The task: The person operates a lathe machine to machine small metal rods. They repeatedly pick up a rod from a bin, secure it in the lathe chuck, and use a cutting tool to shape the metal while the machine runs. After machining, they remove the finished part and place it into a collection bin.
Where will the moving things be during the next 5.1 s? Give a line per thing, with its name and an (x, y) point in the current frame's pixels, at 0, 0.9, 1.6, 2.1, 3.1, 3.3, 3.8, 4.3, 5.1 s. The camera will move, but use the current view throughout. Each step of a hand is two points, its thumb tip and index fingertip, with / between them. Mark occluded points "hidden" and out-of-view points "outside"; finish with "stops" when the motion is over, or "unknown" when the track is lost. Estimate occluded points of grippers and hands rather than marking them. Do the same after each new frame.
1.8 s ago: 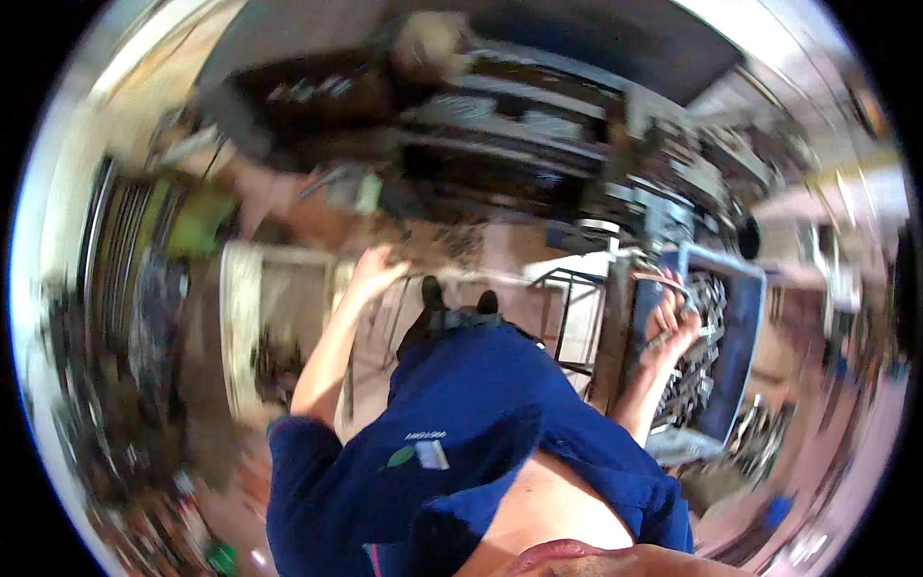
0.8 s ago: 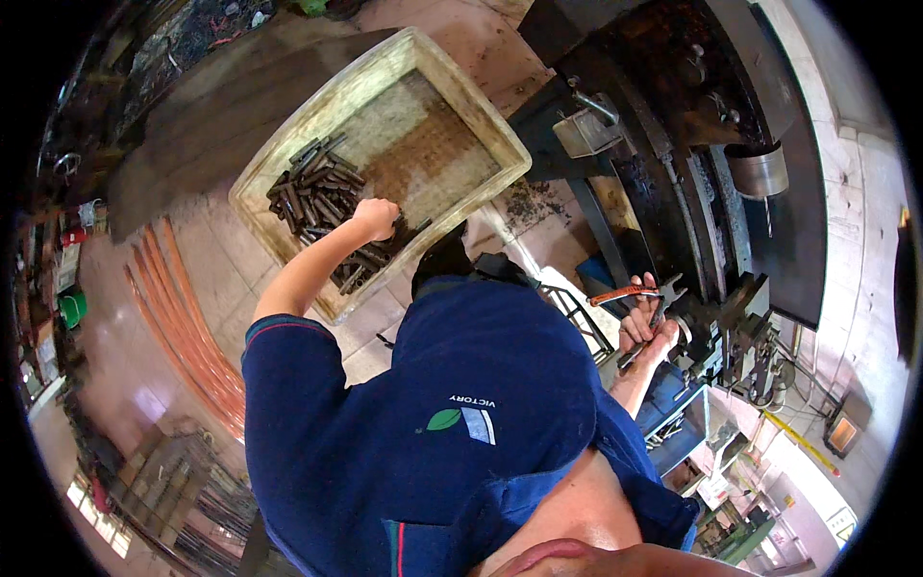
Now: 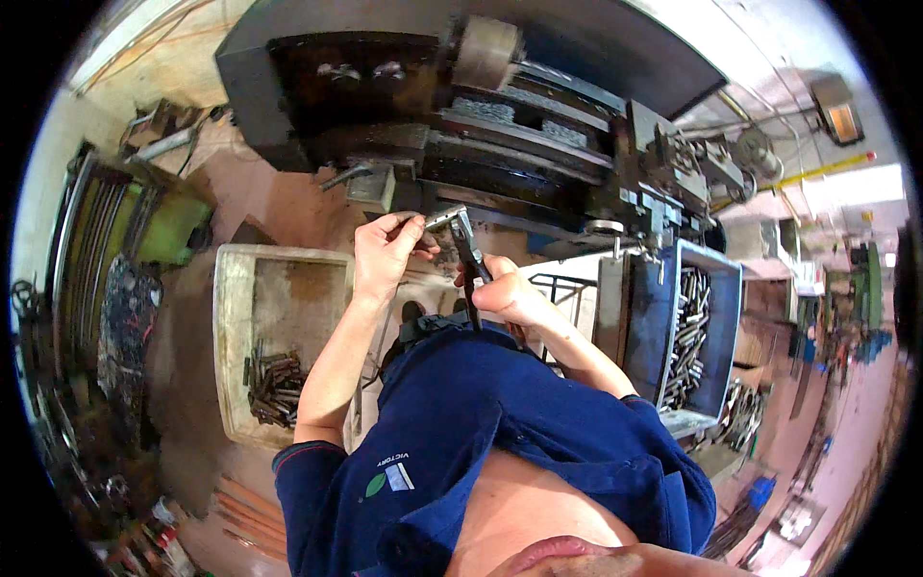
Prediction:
red-handled pliers: (469, 257) (504, 263) (577, 145) (582, 125) (555, 112) (557, 111) (547, 110) stops
short metal rod: (437, 221) (486, 229) (570, 110) (577, 95) (547, 85) (549, 84) (539, 82) stops
left hand: (421, 218)/(427, 224) (474, 220)/(478, 227) (569, 216)/(569, 191) (585, 191)/(579, 178) (552, 189)/(552, 170) (558, 184)/(557, 173) (554, 184)/(553, 173) (551, 187)/(550, 172) (554, 174)/(548, 170)
right hand: (477, 296)/(468, 283) (489, 290)/(490, 276) (559, 156)/(562, 144) (566, 138)/(569, 134) (537, 127)/(543, 123) (540, 124)/(544, 125) (533, 125)/(537, 126) stops

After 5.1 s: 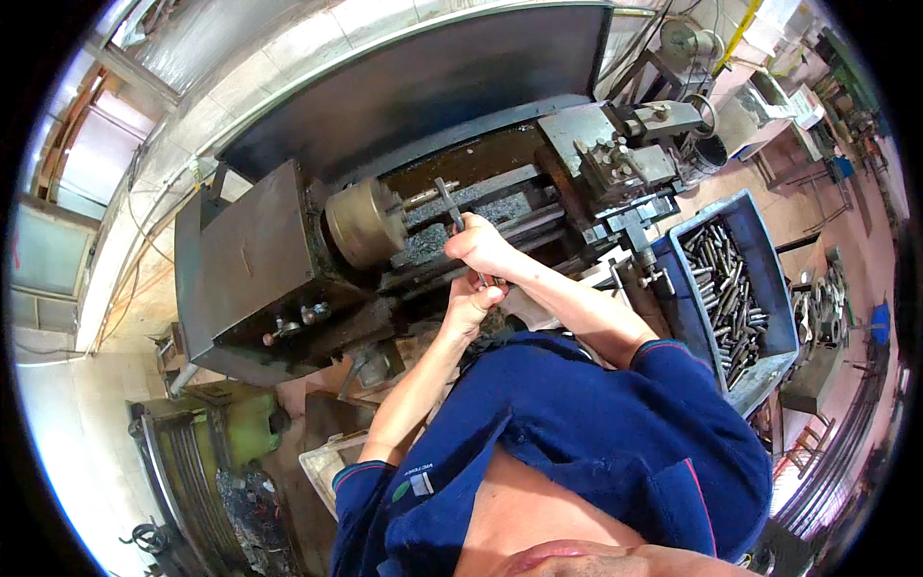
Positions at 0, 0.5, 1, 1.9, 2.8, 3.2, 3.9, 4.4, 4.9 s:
red-handled pliers: (456, 216) (456, 214) (565, 225) (701, 277) (536, 368) (521, 380) (461, 419) (478, 410) (511, 374)
short metal rod: (431, 193) (432, 193) (560, 181) hidden hidden hidden hidden hidden hidden
short metal rod: hidden hidden hidden hidden hidden hidden (388, 440) (443, 401) (483, 354)
left hand: (506, 288)/(502, 275) (506, 290)/(502, 274) (555, 308)/(543, 266) (608, 345)/(603, 308) (422, 485)/(414, 481) (437, 482)/(437, 478) (375, 458)/(376, 452) (429, 416)/(429, 410) (458, 389)/(458, 375)
right hand: (455, 241)/(462, 237) (456, 240)/(459, 235) (544, 251)/(543, 231) (705, 278)/(691, 264) (549, 361)/(520, 350) (524, 371)/(503, 367) (487, 440)/(467, 430) (492, 442)/(484, 424) (511, 405)/(508, 391)

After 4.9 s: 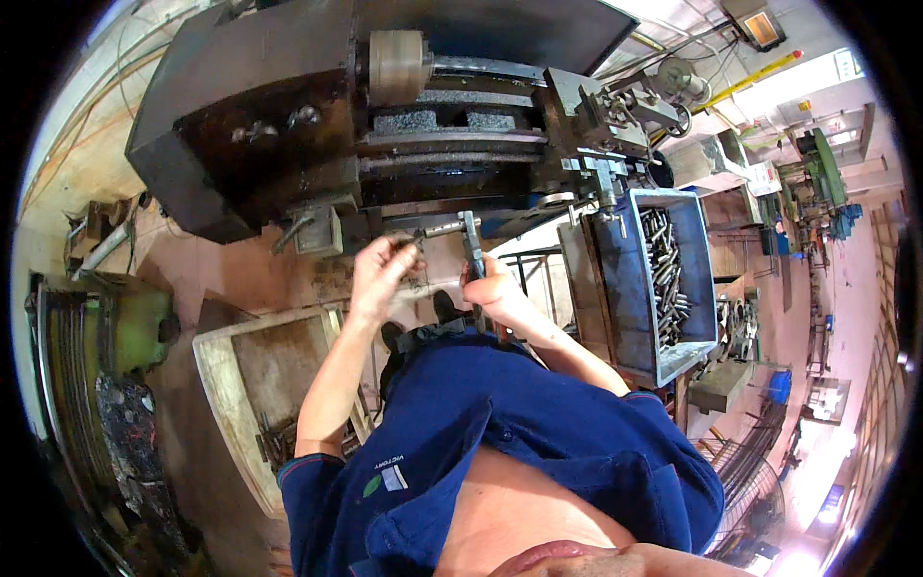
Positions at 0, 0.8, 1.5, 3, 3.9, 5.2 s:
red-handled pliers: (475, 254) (515, 117) (467, 103) (481, 103) (474, 100) (605, 241)
short metal rod: (451, 226) (501, 87) (450, 78) (467, 78) (457, 74) hidden
left hand: (418, 255)/(418, 245) (535, 181)/(521, 163) (496, 172)/(488, 158) (498, 168)/(490, 159) (497, 166)/(487, 163) (561, 257)/(559, 242)
right hand: (469, 287)/(466, 275) (501, 139)/(499, 124) (461, 126)/(460, 121) (467, 126)/(471, 119) (463, 123)/(465, 119) (598, 247)/(595, 234)

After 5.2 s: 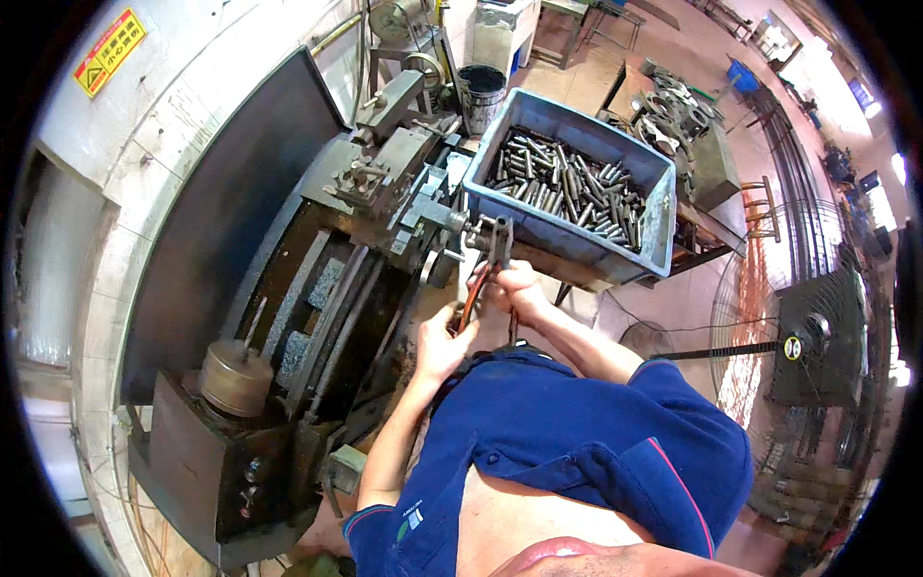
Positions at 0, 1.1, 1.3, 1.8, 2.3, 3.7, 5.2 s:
red-handled pliers: (495, 263) (461, 357) (438, 384) (428, 425) (432, 404) (431, 399) (292, 320)
short metal rod: hidden hidden hidden hidden (475, 535) (399, 397) (265, 318)
left hand: (478, 323)/(466, 309) (421, 528)/(417, 525) (462, 547)/(456, 549) (489, 505)/(484, 510) (474, 536)/(476, 541) (387, 451)/(397, 453) (362, 342)/(354, 330)
right hand: (495, 275)/(481, 268) (465, 339)/(441, 357) (437, 373)/(420, 385) (425, 423)/(416, 424) (432, 403)/(421, 408) (450, 419)/(443, 415) (311, 340)/(304, 328)

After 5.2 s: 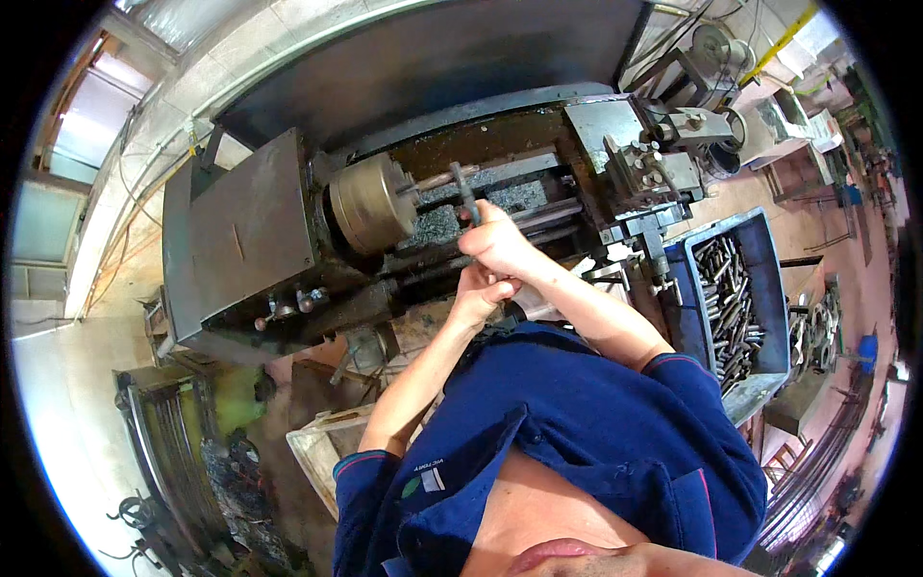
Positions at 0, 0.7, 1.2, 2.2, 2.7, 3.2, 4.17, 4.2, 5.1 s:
red-handled pliers: (470, 203) (468, 205) (485, 201) (475, 202) (469, 202) (497, 199) (681, 309) (695, 305) (551, 371)
short metal rod: (446, 177) (447, 177) (461, 174) (450, 175) (444, 174) (475, 170) hidden hidden hidden
left hand: (520, 284)/(513, 262) (514, 288)/(508, 270) (521, 285)/(517, 267) (516, 281)/(512, 264) (514, 280)/(510, 267) (527, 287)/(526, 261) (600, 343)/(602, 317) (600, 336)/(601, 313) (390, 476)/(383, 472)
right hand: (471, 236)/(470, 217) (466, 237)/(471, 227) (474, 233)/(477, 220) (472, 234)/(474, 224) (468, 233)/(470, 224) (491, 231)/(496, 221) (677, 317)/(669, 300) (692, 309)/(683, 292) (569, 361)/(535, 357)

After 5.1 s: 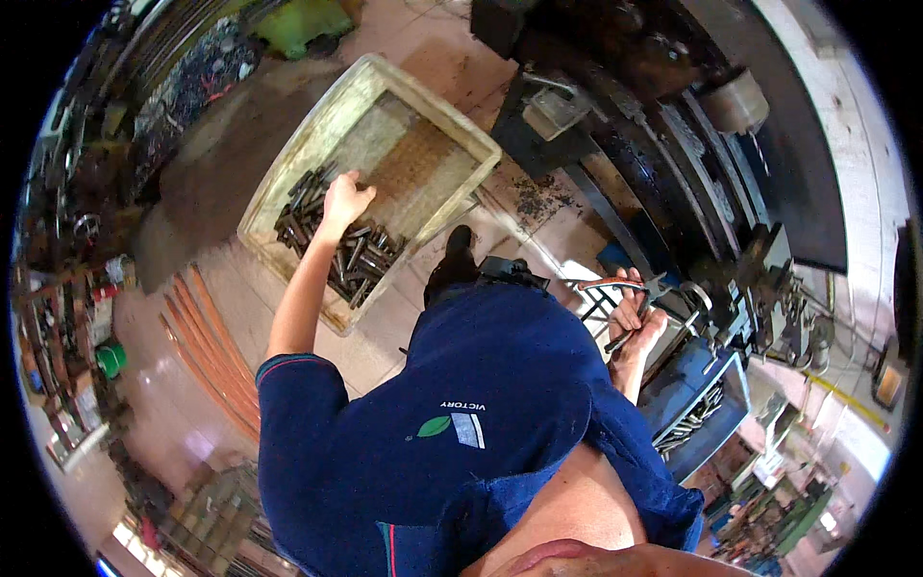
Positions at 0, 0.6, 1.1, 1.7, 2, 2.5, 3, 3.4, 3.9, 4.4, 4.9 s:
red-handled pliers: (637, 293) (620, 269) (594, 225) (615, 245) (614, 252) (680, 248) (742, 218) (747, 201) (737, 185) (731, 170) (741, 186)
short metal rod: hidden hidden (530, 141) (621, 208) (623, 218) (700, 220) (756, 192) (757, 176) (747, 163) (741, 146) (750, 164)
left hand: (377, 195)/(370, 185) (367, 230)/(366, 225) (503, 139)/(504, 142) (609, 201)/(608, 196) (613, 205)/(613, 201) (621, 300)/(632, 274) (719, 267)/(714, 248) (727, 253)/(720, 238) (710, 232)/(705, 220) (707, 226)/(701, 217) (719, 235)/(707, 226)
right hand: (668, 301)/(634, 272) (637, 273)/(610, 251) (585, 258)/(573, 234) (593, 273)/(598, 264) (592, 273)/(596, 267) (665, 246)/(670, 244) (724, 219)/(731, 207) (729, 202)/(730, 199) (718, 182)/(723, 181) (718, 177)/(718, 177) (723, 184)/(722, 185)

